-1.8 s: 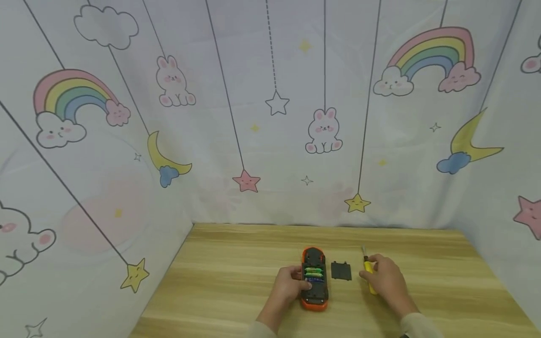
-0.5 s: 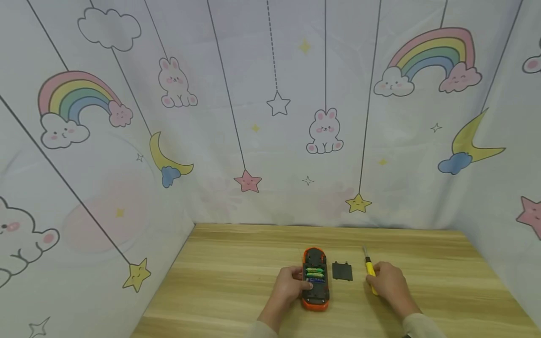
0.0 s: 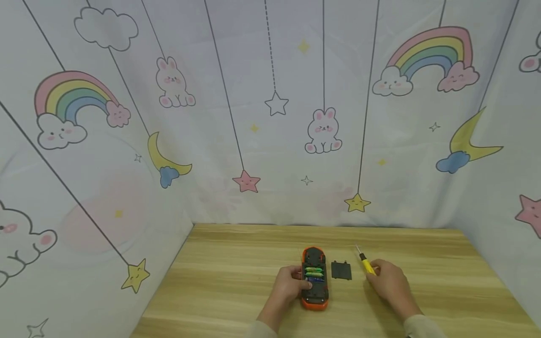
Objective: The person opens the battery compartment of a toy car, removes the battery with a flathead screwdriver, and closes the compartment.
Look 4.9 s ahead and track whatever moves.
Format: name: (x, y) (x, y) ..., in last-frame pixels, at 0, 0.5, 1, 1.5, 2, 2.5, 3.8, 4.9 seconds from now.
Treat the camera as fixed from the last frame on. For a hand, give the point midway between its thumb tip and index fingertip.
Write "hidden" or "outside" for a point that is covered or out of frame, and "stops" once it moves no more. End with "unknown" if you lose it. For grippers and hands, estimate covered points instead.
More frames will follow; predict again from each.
yellow-handled screwdriver: (367, 266) (368, 261) (367, 260) (364, 263) (356, 267) (352, 270) (345, 263) (327, 260)
right hand: (364, 267) (365, 261) (364, 263) (361, 265) (354, 267) (352, 271) (344, 260) (331, 256)

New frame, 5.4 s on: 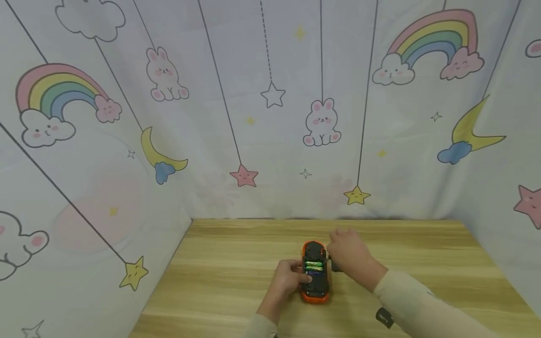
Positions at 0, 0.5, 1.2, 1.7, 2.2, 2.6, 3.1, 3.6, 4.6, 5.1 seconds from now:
yellow-handled screwdriver: (329, 255) (348, 262) (349, 264) (349, 264) (352, 266) (349, 266) (343, 261) (335, 265) (346, 261) (351, 270)
right hand: (333, 253) (347, 259) (349, 263) (351, 264) (352, 265) (350, 264) (345, 260) (343, 266) (344, 258) (348, 269)

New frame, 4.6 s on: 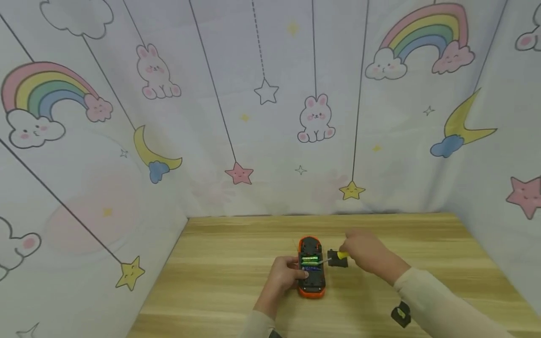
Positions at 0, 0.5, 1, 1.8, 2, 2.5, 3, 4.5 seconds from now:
yellow-handled screwdriver: (341, 255) (347, 264) (347, 269) (346, 267) (347, 265) (350, 271) stops
right hand: (340, 253) (344, 263) (344, 268) (343, 266) (346, 264) (349, 269) stops

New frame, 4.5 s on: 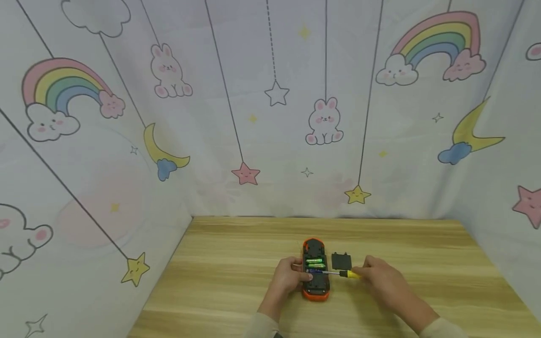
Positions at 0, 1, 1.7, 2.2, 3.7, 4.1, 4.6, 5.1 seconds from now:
yellow-handled screwdriver: (352, 274) (349, 267) (340, 263) (327, 259) (353, 272) (354, 277) (354, 273) (355, 279)
right hand: (351, 273) (348, 265) (344, 258) (332, 260) (351, 270) (351, 275) (351, 272) (354, 278)

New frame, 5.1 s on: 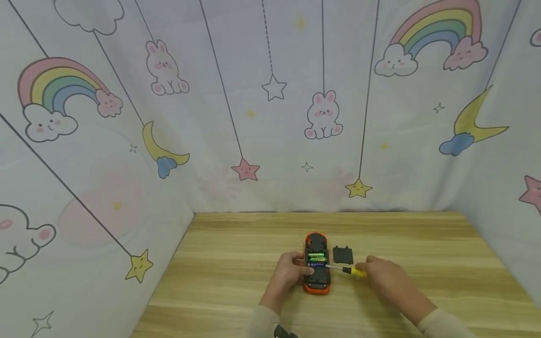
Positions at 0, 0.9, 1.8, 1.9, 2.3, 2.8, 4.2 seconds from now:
yellow-handled screwdriver: (356, 272) (368, 268) (376, 265) (377, 265) (379, 268) (381, 267) (377, 256)
right hand: (354, 271) (364, 271) (371, 271) (371, 271) (374, 274) (374, 273) (359, 265)

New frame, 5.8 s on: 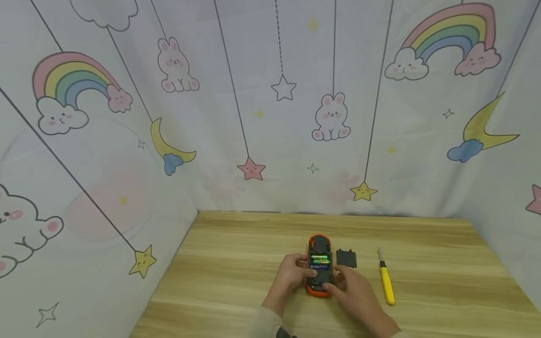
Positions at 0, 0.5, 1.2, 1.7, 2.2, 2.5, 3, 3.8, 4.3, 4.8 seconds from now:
left hand: (308, 265) (308, 265) (303, 262) (297, 254) (300, 251) (302, 252) (301, 251) (298, 251) (299, 252) (305, 254)

